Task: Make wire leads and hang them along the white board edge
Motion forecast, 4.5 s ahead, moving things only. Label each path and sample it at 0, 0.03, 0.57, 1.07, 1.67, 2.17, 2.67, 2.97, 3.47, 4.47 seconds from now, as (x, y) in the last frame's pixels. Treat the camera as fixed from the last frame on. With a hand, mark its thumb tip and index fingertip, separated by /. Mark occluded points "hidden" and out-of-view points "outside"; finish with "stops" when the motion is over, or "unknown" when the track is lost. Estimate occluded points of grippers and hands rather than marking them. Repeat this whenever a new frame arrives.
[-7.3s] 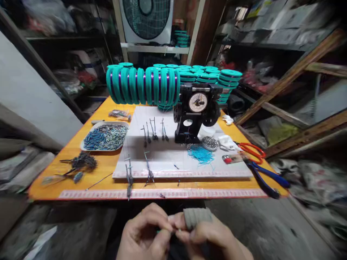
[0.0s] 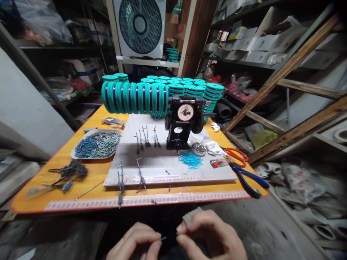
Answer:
thin wire lead with blue sleeve: (164, 238) (164, 239) hidden hidden (175, 211) (186, 198) stops

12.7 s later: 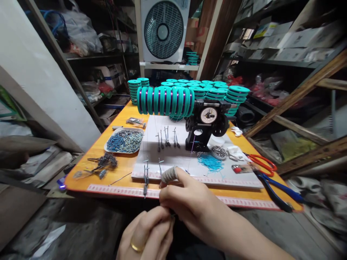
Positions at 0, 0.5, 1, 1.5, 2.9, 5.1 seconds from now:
thin wire lead with blue sleeve: (173, 216) (175, 221) (187, 229) (177, 225) (179, 222) hidden
purple binding thread: (190, 156) (184, 179) (191, 183) (191, 167) (196, 162) (196, 157)
left hand: (164, 226)/(170, 223) (174, 219)/(172, 228) (185, 230)/(179, 242) (171, 230)/(177, 239) (175, 224)/(174, 226) unknown
right hand: (169, 204)/(164, 206) (184, 238)/(179, 228) unknown

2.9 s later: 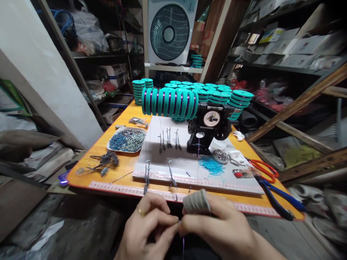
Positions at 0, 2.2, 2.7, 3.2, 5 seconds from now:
thin wire lead with blue sleeve: (179, 223) hidden (181, 232) hidden hidden
right hand: (187, 226)/(179, 227) (184, 207)/(176, 207) (187, 252)/(187, 248) (185, 211)/(175, 210) (184, 213)/(175, 213)

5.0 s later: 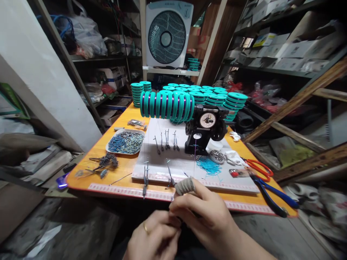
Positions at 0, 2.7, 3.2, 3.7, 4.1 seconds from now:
purple binding thread: (195, 160) hidden hidden hidden (183, 162)

